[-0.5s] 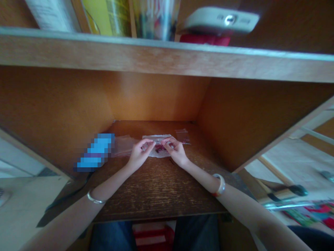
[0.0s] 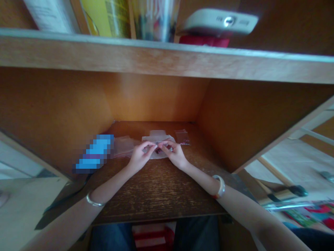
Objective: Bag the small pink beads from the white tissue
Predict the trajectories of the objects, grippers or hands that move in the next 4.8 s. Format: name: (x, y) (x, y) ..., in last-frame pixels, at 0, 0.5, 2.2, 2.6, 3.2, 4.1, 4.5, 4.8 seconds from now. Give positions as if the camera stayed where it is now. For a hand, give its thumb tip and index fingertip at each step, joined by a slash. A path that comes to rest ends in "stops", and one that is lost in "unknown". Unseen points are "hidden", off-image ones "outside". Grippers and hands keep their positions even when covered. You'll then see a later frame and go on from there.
empty clear zip bag: (158, 136) (158, 135) (122, 141) (122, 141) hidden hidden hidden hidden
left hand: (156, 146)/(157, 148) (155, 145)/(157, 146) (125, 154)/(125, 148) (127, 153)/(122, 152) (129, 146)/(127, 138) (149, 124)/(150, 124) (148, 123)/(150, 122) (152, 124)/(154, 123)

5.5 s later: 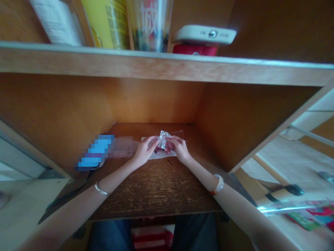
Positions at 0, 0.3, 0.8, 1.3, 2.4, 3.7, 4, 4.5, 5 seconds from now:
small clear zip bag for beads: (164, 140) (160, 143) (159, 144) (161, 146) (159, 146) (176, 139) stops
left hand: (158, 142)/(158, 138) (156, 142)/(157, 144) (156, 147)/(157, 148) (159, 149)/(165, 143) (154, 143)/(155, 142) (165, 154)/(171, 151) (160, 148)/(163, 146) (130, 149)/(134, 148) (99, 173)/(103, 168)
right hand: (168, 138)/(167, 140) (164, 141)/(165, 141) (165, 146)/(165, 153) (163, 146)/(160, 149) (159, 149)/(159, 154) (178, 136)/(176, 135) (171, 138)/(172, 135) (169, 139)/(172, 135) (168, 139)/(172, 136)

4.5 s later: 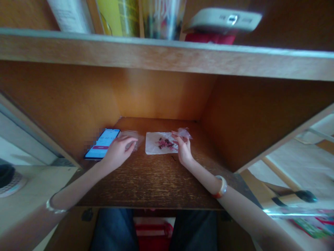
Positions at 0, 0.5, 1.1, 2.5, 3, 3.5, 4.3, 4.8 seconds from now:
small clear zip bag for beads: (182, 134) (182, 134) (182, 134) (182, 134) (179, 134) (180, 133) (174, 132) (173, 133)
left hand: (135, 143)/(139, 142) (105, 164)/(109, 159) (102, 162)/(115, 160) unknown
right hand: (174, 135)/(178, 132) (173, 135)/(177, 132) (173, 136)/(177, 133) (174, 135)/(178, 131) (168, 138)/(176, 132) (169, 140)/(177, 129) (167, 141)/(177, 129) (166, 142)/(176, 129)

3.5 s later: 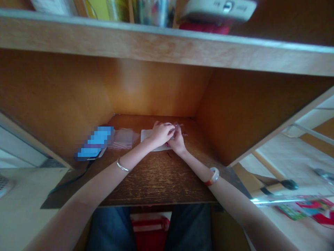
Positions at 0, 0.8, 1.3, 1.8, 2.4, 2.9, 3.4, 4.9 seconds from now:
small clear zip bag for beads: (175, 129) (169, 128) (168, 129) (168, 131) (167, 129) (163, 122) (166, 127) (168, 124)
left hand: (174, 131)/(176, 129) (169, 121)/(172, 122) (169, 124)/(171, 125) (170, 125)/(169, 125) (169, 124)/(170, 125) (163, 123)/(163, 121) (166, 127)/(167, 125) (169, 127)/(168, 123)
right hand: (165, 136)/(172, 125) (162, 137)/(173, 125) (161, 139)/(171, 126) (160, 139)/(170, 126) (161, 139)/(169, 128) (165, 134)/(170, 126) (170, 130)/(168, 130) (170, 132)/(169, 131)

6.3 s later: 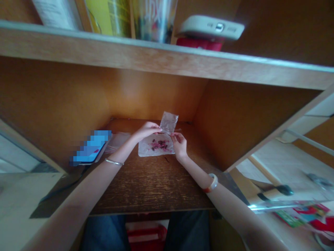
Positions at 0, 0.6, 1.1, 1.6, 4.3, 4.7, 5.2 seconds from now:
small clear zip bag for beads: (178, 132) (178, 132) hidden hidden (179, 133) (175, 132) (157, 140)
left hand: (162, 131)/(162, 132) (163, 134)/(164, 134) (165, 134)/(165, 136) (167, 133)/(166, 136) (143, 120)/(143, 121) (152, 144)/(152, 146) (151, 139)/(154, 138)
right hand: (172, 134)/(172, 135) (169, 135)/(168, 136) (169, 134)/(168, 135) (170, 134)/(169, 135) (176, 136)/(179, 131) (177, 134)/(174, 134) (162, 139)/(161, 139)

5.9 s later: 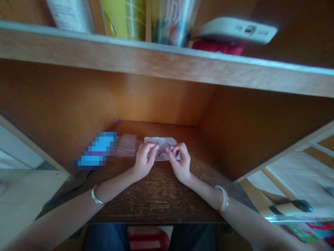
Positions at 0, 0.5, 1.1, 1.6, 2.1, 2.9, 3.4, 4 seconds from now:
left hand: (156, 148)/(157, 149) (161, 155)/(169, 150) (162, 155)/(168, 150) (161, 154)/(165, 153) (162, 154)/(163, 155) (159, 150)/(160, 147) (160, 150)/(165, 141) (163, 151)/(166, 146)
right hand: (168, 150)/(173, 157) (166, 153)/(164, 155) (167, 154)/(164, 155) (166, 155)/(164, 158) (165, 155)/(165, 158) (166, 154)/(166, 158) (162, 155)/(163, 159) (165, 144)/(162, 148)

